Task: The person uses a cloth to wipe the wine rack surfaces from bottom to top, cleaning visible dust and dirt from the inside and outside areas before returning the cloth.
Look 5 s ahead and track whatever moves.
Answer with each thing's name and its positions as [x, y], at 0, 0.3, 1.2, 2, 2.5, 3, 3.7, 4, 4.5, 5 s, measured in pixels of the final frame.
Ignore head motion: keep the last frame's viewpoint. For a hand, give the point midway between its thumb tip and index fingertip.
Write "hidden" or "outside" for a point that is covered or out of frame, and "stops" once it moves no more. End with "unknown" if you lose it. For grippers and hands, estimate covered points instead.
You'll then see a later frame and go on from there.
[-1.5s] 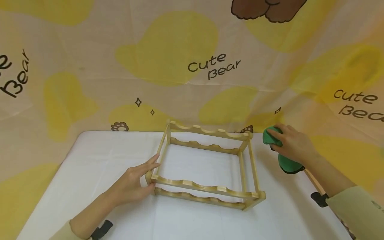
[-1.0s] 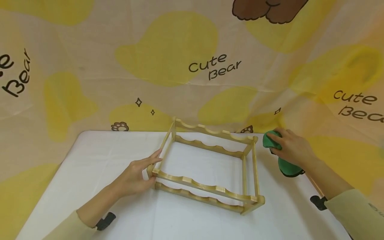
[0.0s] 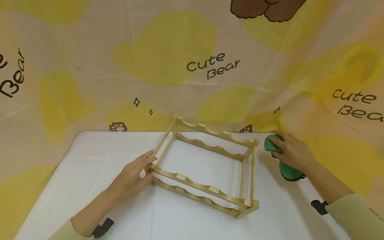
left hand: [150, 166] [150, 163] [153, 148] [160, 137] [163, 129] [167, 121] [168, 118] [165, 120] [177, 153] [187, 197]

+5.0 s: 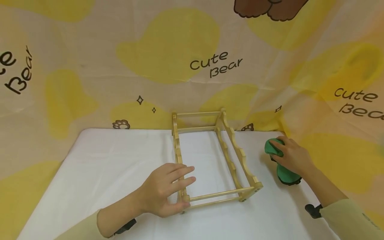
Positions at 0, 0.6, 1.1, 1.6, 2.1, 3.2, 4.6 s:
green cleaning cloth: [282, 161] [282, 163] [280, 161] [283, 163] [284, 166] [268, 189] [237, 211]
left hand: [191, 192] [192, 201] [189, 200] [182, 193] [178, 191] stops
right hand: [270, 150] [270, 151] [268, 149] [273, 151] [274, 153] [258, 183] [221, 215]

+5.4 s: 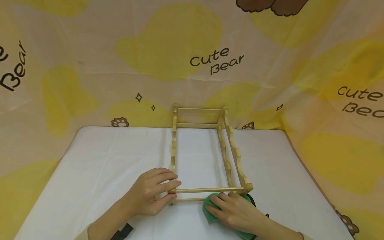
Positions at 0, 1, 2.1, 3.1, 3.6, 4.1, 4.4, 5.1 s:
green cleaning cloth: [225, 213] [198, 212] [222, 211] [250, 212] [255, 207] [262, 200] [262, 200] [243, 200]
right hand: [208, 210] [178, 210] [203, 210] [229, 213] [237, 210] [247, 205] [248, 203] [227, 201]

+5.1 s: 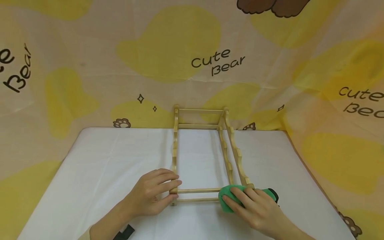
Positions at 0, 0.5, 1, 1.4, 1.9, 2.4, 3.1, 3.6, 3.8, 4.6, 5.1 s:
wooden wine rack: [206, 157] [206, 157] [207, 157] [206, 157] [206, 157] [206, 157] [207, 157] [206, 157] [207, 157] [210, 164] [212, 168]
green cleaning cloth: [244, 200] [218, 199] [205, 199] [203, 199] [226, 200] [248, 201] [267, 202] [276, 200] [284, 196] [285, 185] [291, 183]
left hand: [177, 189] [177, 189] [177, 189] [177, 189] [177, 189] [177, 191] [176, 191] [177, 190] [178, 190] [176, 198] [171, 195]
right hand: [228, 201] [200, 200] [186, 200] [183, 200] [207, 201] [230, 200] [250, 202] [261, 199] [267, 192] [274, 175] [281, 171]

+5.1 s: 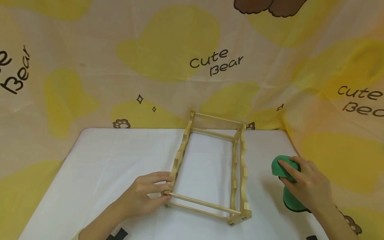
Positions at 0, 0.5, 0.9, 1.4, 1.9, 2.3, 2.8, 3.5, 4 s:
wooden wine rack: [210, 167] [211, 168] [210, 168] [206, 167] [200, 164] [200, 162] [201, 157] [205, 152] [205, 153]
left hand: [170, 195] [167, 185] [164, 179] [156, 172] [147, 161] [148, 149] [151, 137] [155, 126] [159, 142]

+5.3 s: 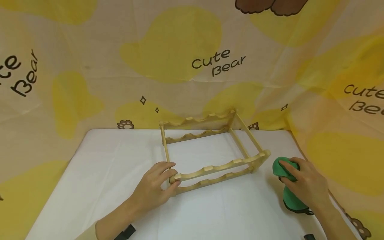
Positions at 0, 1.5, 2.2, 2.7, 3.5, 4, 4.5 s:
green cleaning cloth: [291, 184] [281, 194] [273, 196] [269, 195] [252, 192] [239, 191] [229, 190]
left hand: [175, 180] [171, 165] stops
right hand: [280, 170] [266, 183] [256, 188] [252, 188] [235, 187] [223, 187] [213, 188]

